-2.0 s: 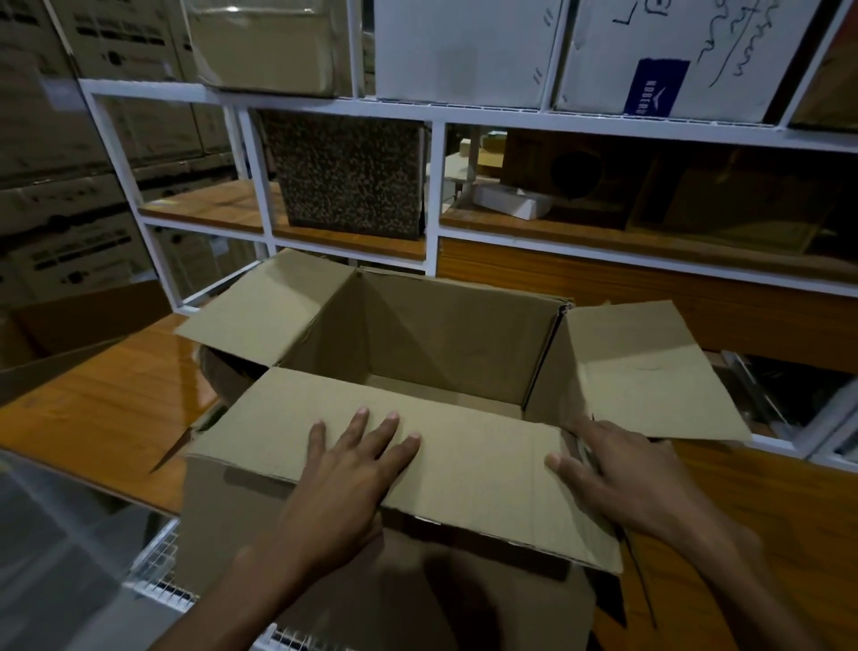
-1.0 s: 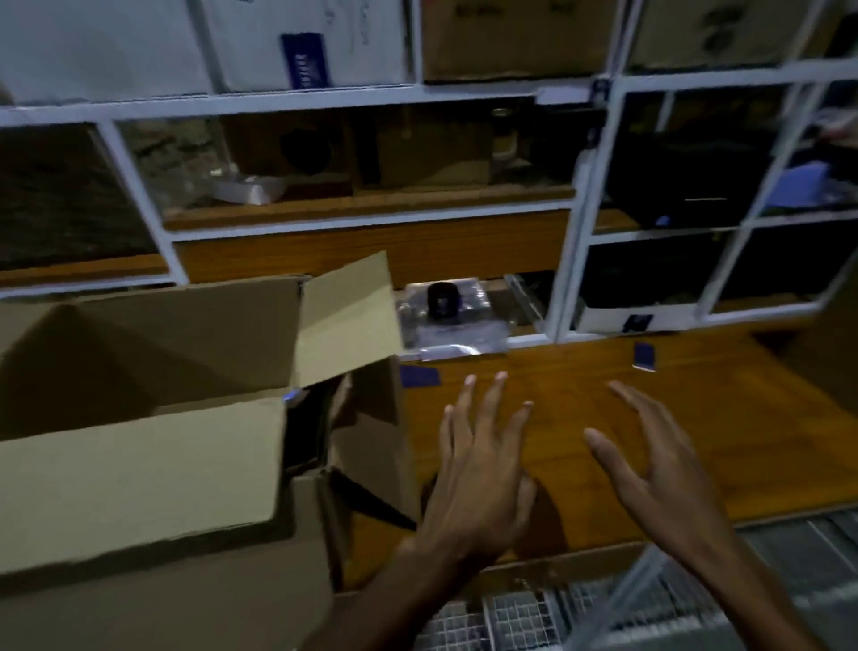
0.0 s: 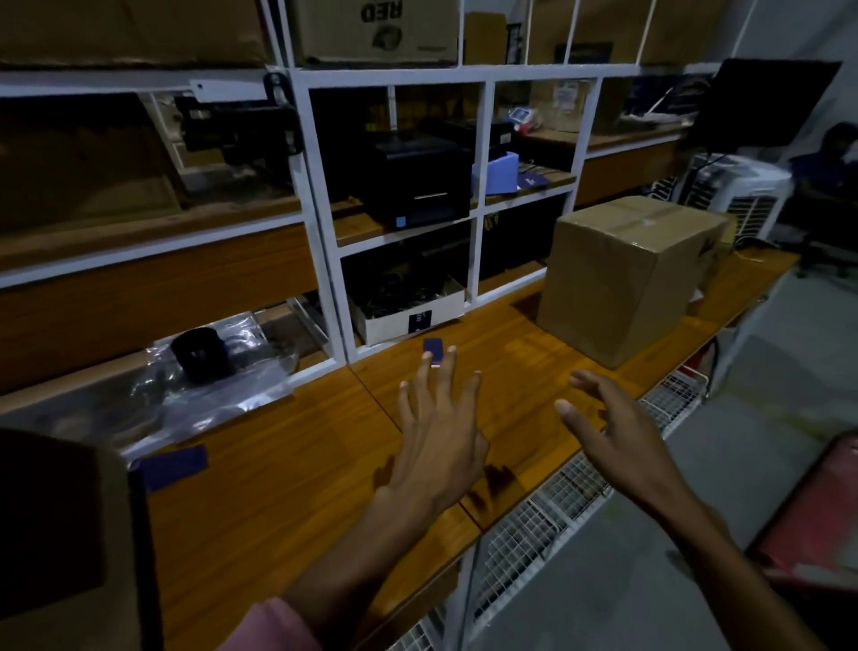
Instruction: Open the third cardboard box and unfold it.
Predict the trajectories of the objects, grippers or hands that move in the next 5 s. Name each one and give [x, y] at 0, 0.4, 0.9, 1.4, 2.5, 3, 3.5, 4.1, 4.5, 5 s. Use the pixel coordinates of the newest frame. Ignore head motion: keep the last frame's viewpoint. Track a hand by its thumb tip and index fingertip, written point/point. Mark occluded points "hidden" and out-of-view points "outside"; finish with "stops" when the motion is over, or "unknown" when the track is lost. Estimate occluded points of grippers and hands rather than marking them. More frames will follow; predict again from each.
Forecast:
medium plain brown cardboard box: [630, 278] [630, 278] [654, 277] [687, 256] [551, 324] [510, 341] [450, 424] [300, 409] [308, 389] [309, 382]
left hand: [477, 426]/[475, 364] [511, 385]/[506, 338] [591, 346]/[582, 308] [615, 307]/[606, 282] [515, 288]/[474, 287] [409, 352]/[344, 353] [337, 390]/[305, 396] [265, 371]/[241, 370] [273, 369]/[246, 352] [269, 366]/[248, 353]
right hand: [562, 402]/[570, 368] [572, 334]/[571, 312] [646, 262]/[658, 240] [602, 319]/[592, 301] [587, 304]/[585, 287] [551, 305]/[544, 288] [491, 314]/[477, 309] [337, 344]/[345, 326] [341, 340]/[350, 323] [363, 323]/[387, 306]

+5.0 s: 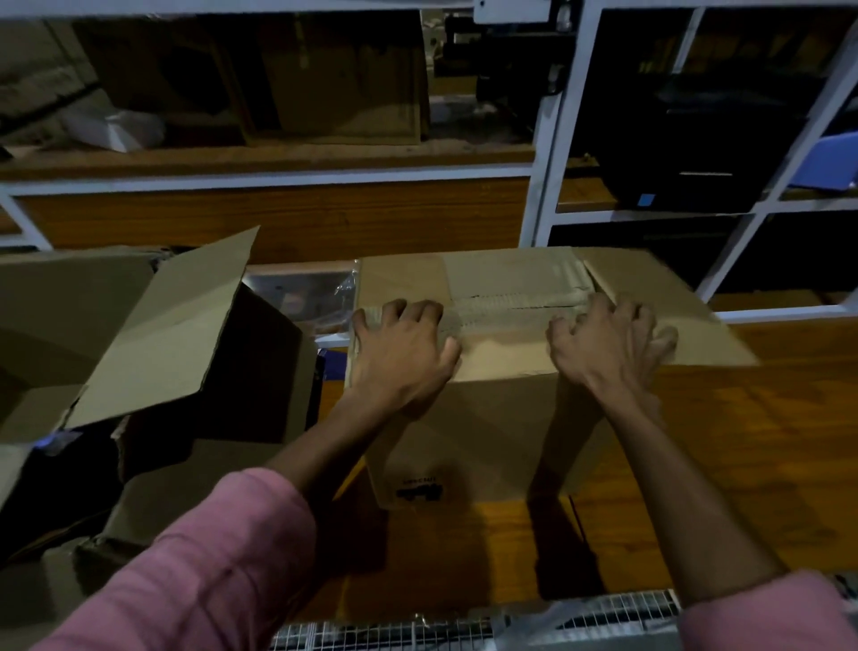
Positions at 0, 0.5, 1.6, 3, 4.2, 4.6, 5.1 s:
medium plain brown cardboard box: [489, 369] [485, 375] [471, 392] [479, 412] [495, 444] [494, 409] [488, 422]
left hand: [455, 333]/[438, 309] [449, 334]/[439, 321] [465, 420]/[458, 420] [397, 370]/[382, 333] [405, 377]/[408, 347] [386, 365]/[384, 312] [381, 348]/[384, 323]
right hand: [564, 317]/[598, 304] [486, 319]/[503, 295] [475, 388]/[484, 374] [470, 409]/[498, 419] [452, 365]/[479, 283] [448, 328]/[465, 269] [473, 315]/[471, 279]

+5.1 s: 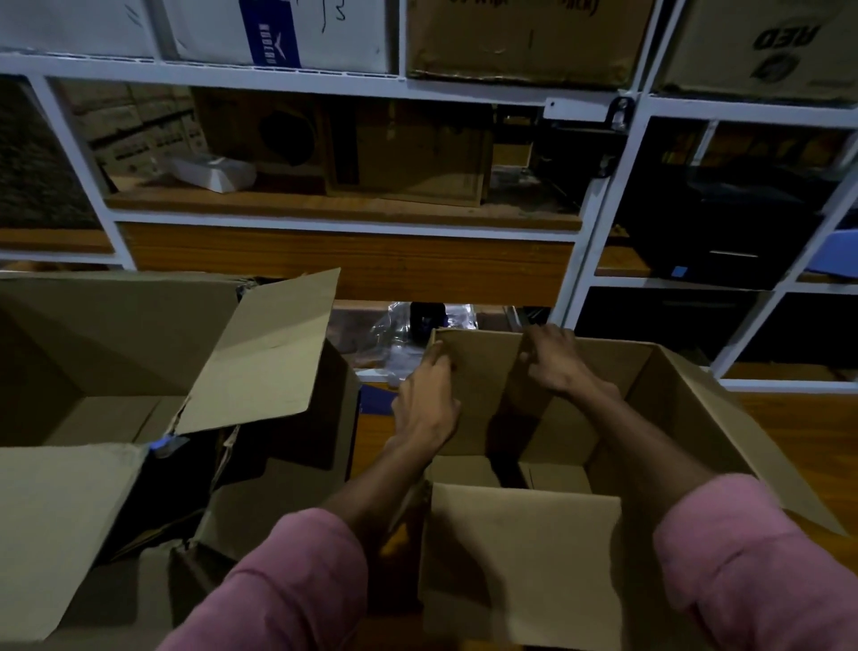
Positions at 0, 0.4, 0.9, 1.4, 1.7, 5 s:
medium plain brown cardboard box: [543, 463] [563, 473] [559, 475] [571, 482] [570, 473] outside
left hand: [448, 385]/[452, 362] [448, 378]/[456, 372] [499, 463]/[487, 431] [501, 548]/[459, 448] [496, 558]/[483, 450] outside
right hand: [528, 362]/[525, 329] [565, 450]/[553, 443] [567, 504]/[583, 488] [671, 558]/[727, 482] [651, 542]/[707, 488] outside

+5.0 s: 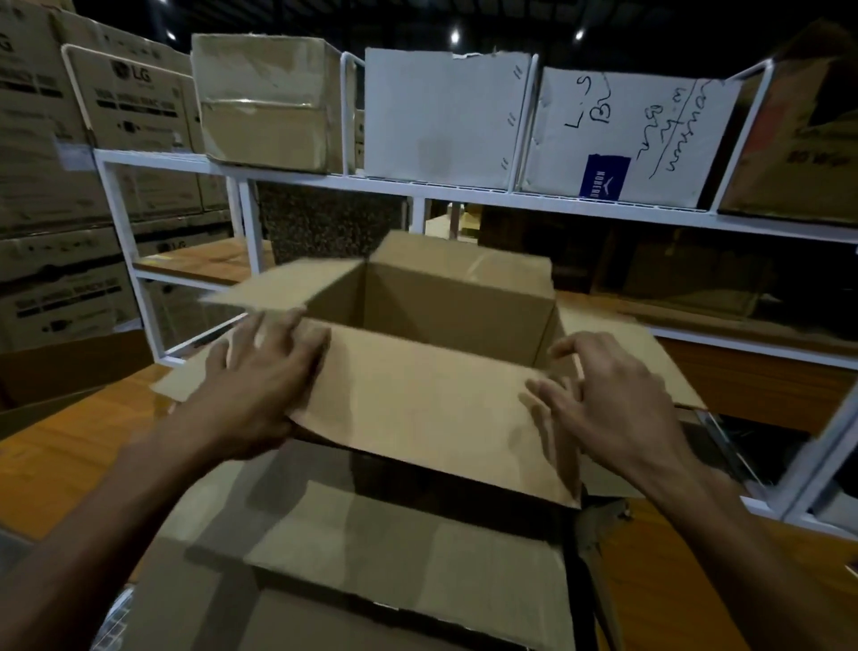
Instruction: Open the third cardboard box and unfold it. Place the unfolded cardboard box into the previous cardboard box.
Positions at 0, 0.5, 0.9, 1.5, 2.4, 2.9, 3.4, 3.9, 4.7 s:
medium plain brown cardboard box: [436, 356] [417, 430] [711, 455] stops
left hand: [303, 429]/[325, 320] [441, 482]/[447, 414] [673, 594]/[667, 521] outside outside outside outside outside outside
right hand: [528, 378]/[551, 351] [572, 478]/[570, 458] outside outside outside outside outside outside outside

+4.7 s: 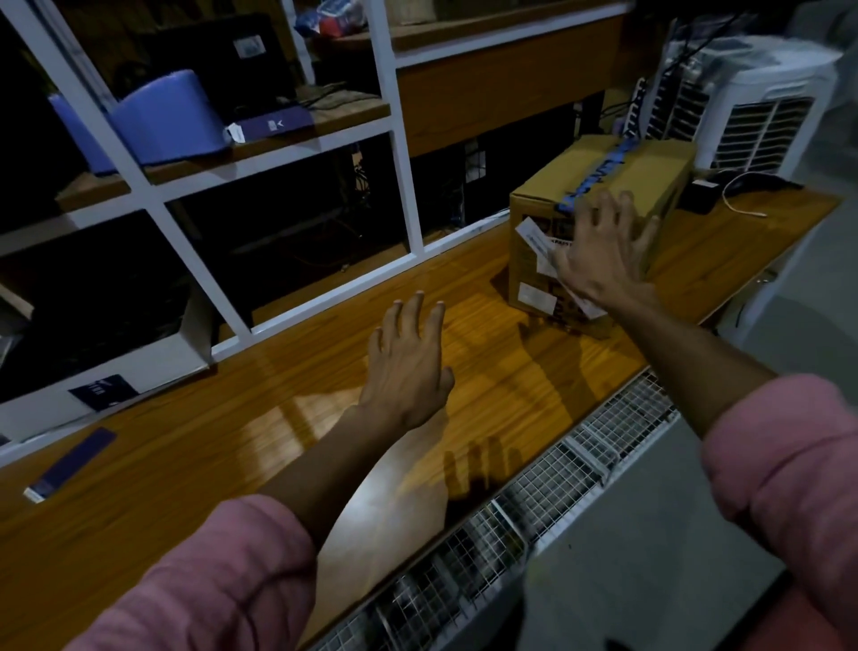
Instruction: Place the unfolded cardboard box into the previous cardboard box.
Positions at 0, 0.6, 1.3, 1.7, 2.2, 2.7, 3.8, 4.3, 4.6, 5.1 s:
small yellowish printed cardboard box: [597, 228] [551, 242] [418, 279] [353, 361] [255, 408] outside outside outside outside outside
left hand: [449, 362]/[436, 297] [445, 370]/[431, 304] [395, 359]/[346, 288] [270, 402]/[199, 349] [96, 462]/[46, 424] outside unknown
right hand: [555, 249]/[581, 204] [493, 365]/[507, 330] [457, 370]/[481, 326] [428, 333]/[461, 281] [288, 383]/[313, 328] outside outside outside outside outside

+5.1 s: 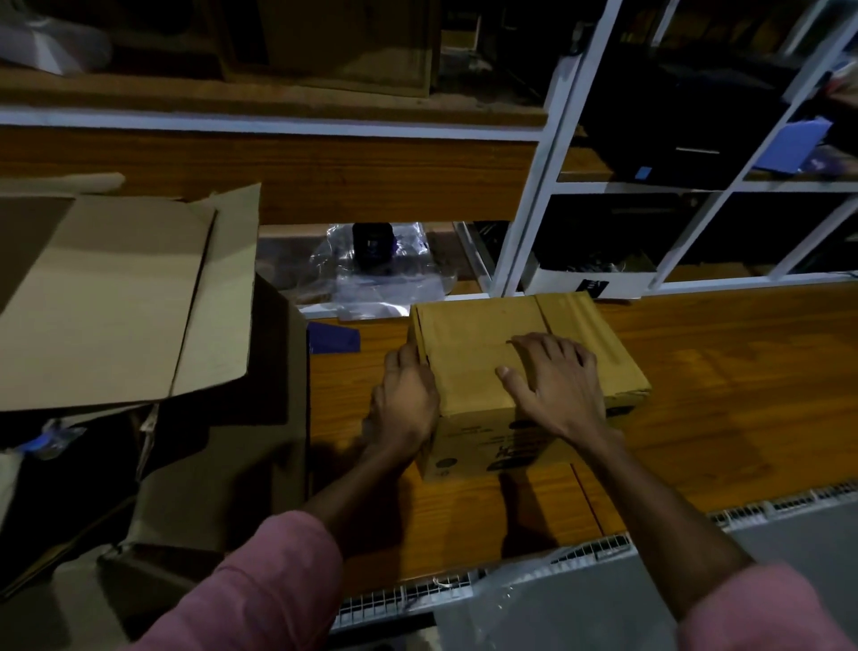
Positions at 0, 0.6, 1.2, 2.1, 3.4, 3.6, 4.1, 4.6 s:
left hand: [428, 360]/[418, 343] [520, 382]/[518, 388] [518, 418]/[507, 406] [536, 394]/[505, 416] [490, 389]/[462, 377] [524, 462]/[471, 406] [481, 465]/[466, 401] [469, 477]/[470, 412]
right hand: [506, 369]/[517, 345] [552, 374]/[555, 385] [546, 395]/[566, 349] [568, 379]/[559, 386] [569, 380]/[565, 388] [571, 382]/[568, 381] [591, 448]/[608, 410] [584, 469]/[604, 400]

